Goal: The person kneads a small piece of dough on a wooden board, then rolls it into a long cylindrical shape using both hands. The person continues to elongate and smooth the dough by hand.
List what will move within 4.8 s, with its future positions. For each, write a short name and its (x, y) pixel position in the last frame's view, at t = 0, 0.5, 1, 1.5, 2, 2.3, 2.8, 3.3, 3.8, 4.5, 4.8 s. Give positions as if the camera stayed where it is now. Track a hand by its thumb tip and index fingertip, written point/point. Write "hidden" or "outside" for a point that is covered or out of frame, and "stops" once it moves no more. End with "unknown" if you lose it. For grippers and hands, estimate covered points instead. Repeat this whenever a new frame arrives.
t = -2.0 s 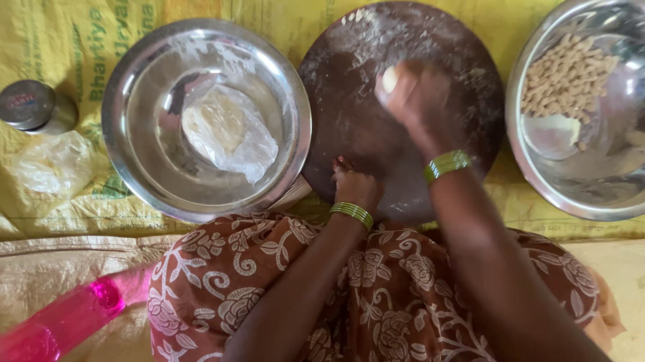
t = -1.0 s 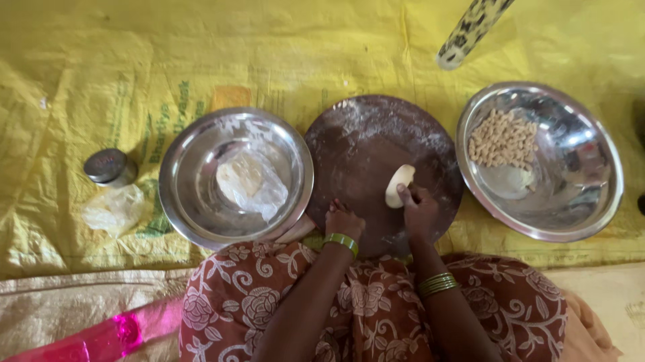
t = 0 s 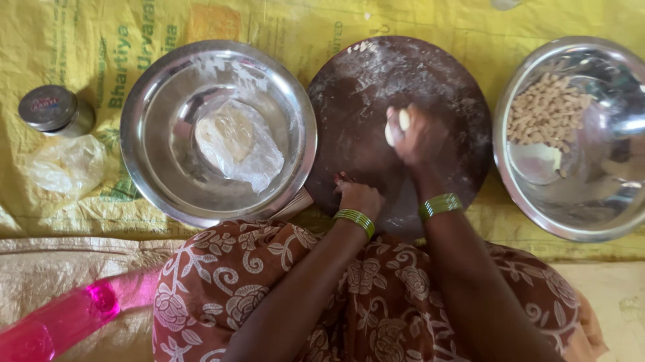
small piece of pale dough: (398, 125) (421, 181) (429, 166) (417, 146) (424, 158) (420, 149) (409, 137) (412, 108) (413, 153) (401, 100) (401, 105)
left hand: (371, 201)/(363, 196) (376, 191)/(365, 190) (364, 209)/(362, 202) (379, 200)/(377, 198) (376, 203)/(376, 198) (381, 196)/(374, 190) (384, 206)/(371, 192) (395, 231)/(370, 201) (380, 206)/(373, 201) (379, 209)/(365, 198) (380, 217)/(371, 208)
right hand: (387, 107)/(405, 117) (382, 197)/(409, 181) (419, 164)/(424, 173) (423, 157)/(430, 153) (444, 154)/(444, 153) (429, 139)/(439, 122) (393, 113)/(407, 113) (394, 49)/(417, 32) (394, 152)/(402, 127) (375, 23)/outside (375, 35)/(401, 11)

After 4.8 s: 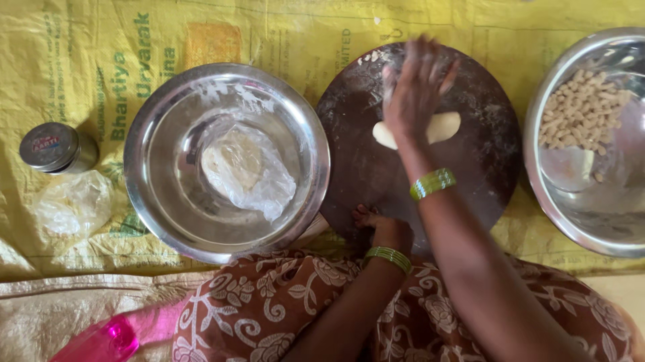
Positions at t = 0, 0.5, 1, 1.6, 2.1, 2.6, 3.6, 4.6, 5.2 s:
small piece of pale dough: (416, 131) (431, 187) (428, 132) (432, 180) (427, 183) (433, 119) (435, 235) (427, 123) (419, 169)
steel bowl holding plastic-wrapped dough: (227, 164) (227, 164) (227, 164) (227, 164) (227, 164) (227, 164) (236, 192) (207, 149) (207, 149)
left hand: (396, 241)/(387, 230) (409, 236)/(392, 220) (399, 240)/(388, 226) (401, 243)/(394, 231) (404, 242)/(392, 224) (396, 243)/(386, 230) (329, 260)/(323, 253) (399, 229)/(382, 207) (386, 266)/(369, 247)
right hand: (386, 59)/(413, 31) (399, 193)/(400, 165) (446, 54)/(469, 50) (435, 190)/(459, 161) (404, 180)/(422, 148) (446, 36)/(490, 13) (399, 254)/(426, 224) (388, 49)/(431, 14) (346, 195)/(382, 150)

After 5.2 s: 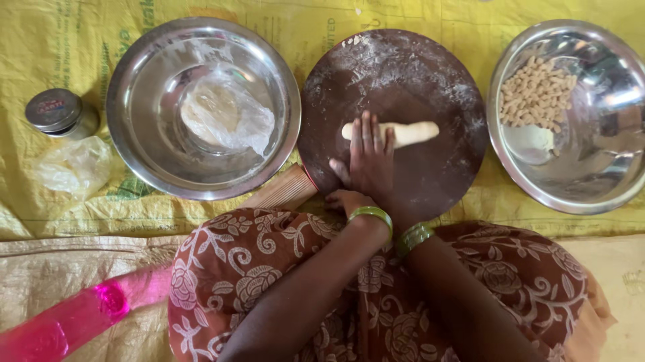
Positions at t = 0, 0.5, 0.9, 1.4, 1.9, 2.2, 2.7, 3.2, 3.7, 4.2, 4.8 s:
small piece of pale dough: (391, 133) (395, 134) (401, 100) (395, 143) (398, 135) (406, 103) (402, 131) (393, 155) (415, 101) (395, 127) (393, 143)
left hand: (366, 223)/(351, 210) (358, 180)/(352, 177) (363, 179)/(358, 177) (356, 152)/(351, 153) (354, 156)/(350, 158) (359, 163)/(348, 160) (367, 170)/(347, 157) (368, 180)/(349, 167) (360, 151)/(348, 138) (369, 159)/(352, 141) (379, 168)/(350, 139)
right hand: (329, 160)/(359, 117) (371, 121)/(391, 94) (410, 38)/(438, 38) (375, 142)/(402, 119) (403, 110)/(422, 97) (426, 35)/(459, 30) (422, 101)/(455, 90) (408, 160)/(427, 145) (466, 41)/(495, 39) (444, 116)/(458, 100) (425, 141)/(443, 126)

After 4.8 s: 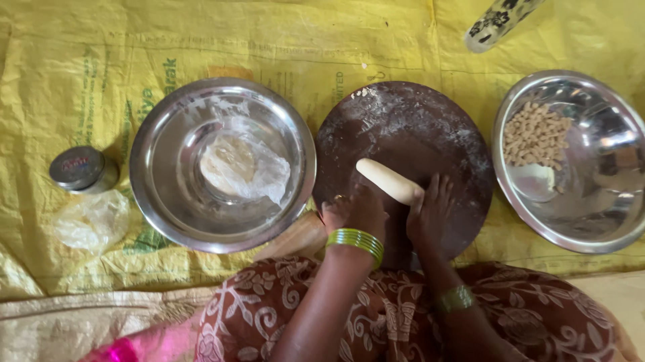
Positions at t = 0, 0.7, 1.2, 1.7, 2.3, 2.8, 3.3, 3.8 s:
small piece of pale dough: (396, 185) (389, 163) (406, 208) (401, 144) (403, 158) (403, 199) (398, 156) (394, 159)
left hand: (386, 215)/(355, 185) (378, 210)/(349, 183) (383, 222)/(350, 188) (383, 207)/(339, 168) (381, 207)/(342, 171) (363, 190)/(336, 181) (343, 109)/(326, 108) (347, 97)/(334, 107)
right hand: (427, 184)/(444, 167) (380, 143)/(399, 112) (389, 242)/(407, 210) (372, 98)/(399, 81) (375, 121)/(404, 99) (377, 228)/(394, 197) (360, 106)/(382, 86) (348, 137)/(360, 105)

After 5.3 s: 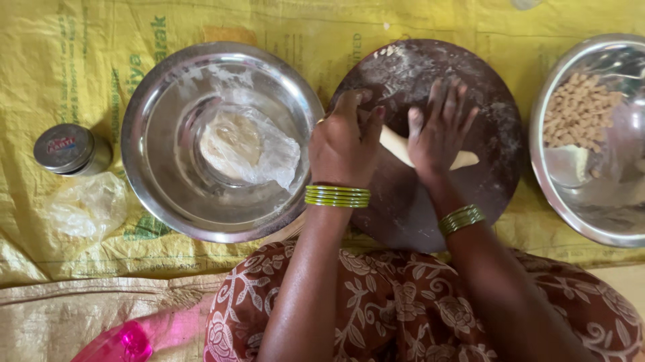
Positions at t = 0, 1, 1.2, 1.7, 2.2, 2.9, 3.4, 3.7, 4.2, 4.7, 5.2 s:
small piece of pale dough: (423, 155) (427, 132) (430, 130) (431, 164) (432, 148) (419, 158) (439, 193) (438, 147) (447, 115) (438, 163) (437, 165)
left hand: (380, 109)/(364, 95) (375, 125)/(362, 114) (376, 126)/(363, 113) (382, 136)/(367, 120) (383, 130)/(371, 114) (361, 115)/(339, 95) (385, 199)/(359, 177) (384, 187)/(360, 153) (401, 166)/(368, 127) (383, 149)/(367, 127) (386, 151)/(366, 128)
right hand: (411, 103)/(439, 75) (444, 62)/(479, 46) (457, 61)/(485, 51) (437, 168)/(464, 144) (429, 136)/(464, 106) (418, 145)/(439, 110) (428, 218)/(443, 184) (409, 125)/(425, 97) (427, 55)/(458, 14) (391, 173)/(407, 137) (386, 163)/(410, 133)

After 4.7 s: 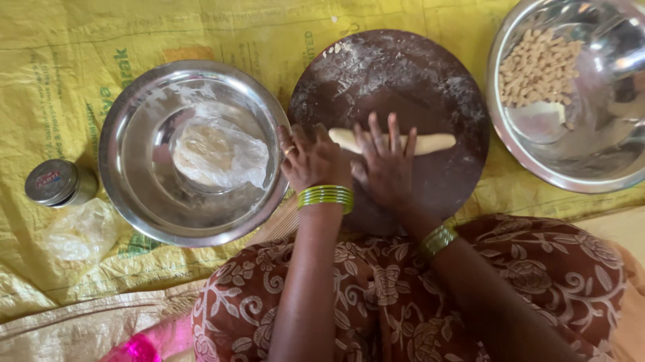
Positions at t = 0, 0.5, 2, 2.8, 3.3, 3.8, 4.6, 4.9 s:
small piece of pale dough: (392, 144) (391, 146) (406, 168) (398, 111) (379, 142) (388, 167) (383, 114) (383, 148)
left hand: (333, 141)/(317, 123) (334, 141)/(314, 125) (342, 165)/(312, 150) (311, 132)/(281, 112) (313, 133)/(282, 121) (316, 145)/(286, 132) (320, 129)/(283, 105) (326, 138)/(294, 118)
right hand: (351, 162)/(359, 125) (344, 154)/(359, 121) (354, 202)/(368, 166) (332, 65)/(348, 19) (317, 136)/(322, 100) (331, 198)/(336, 160) (336, 53)/(361, 20) (334, 125)/(358, 98)

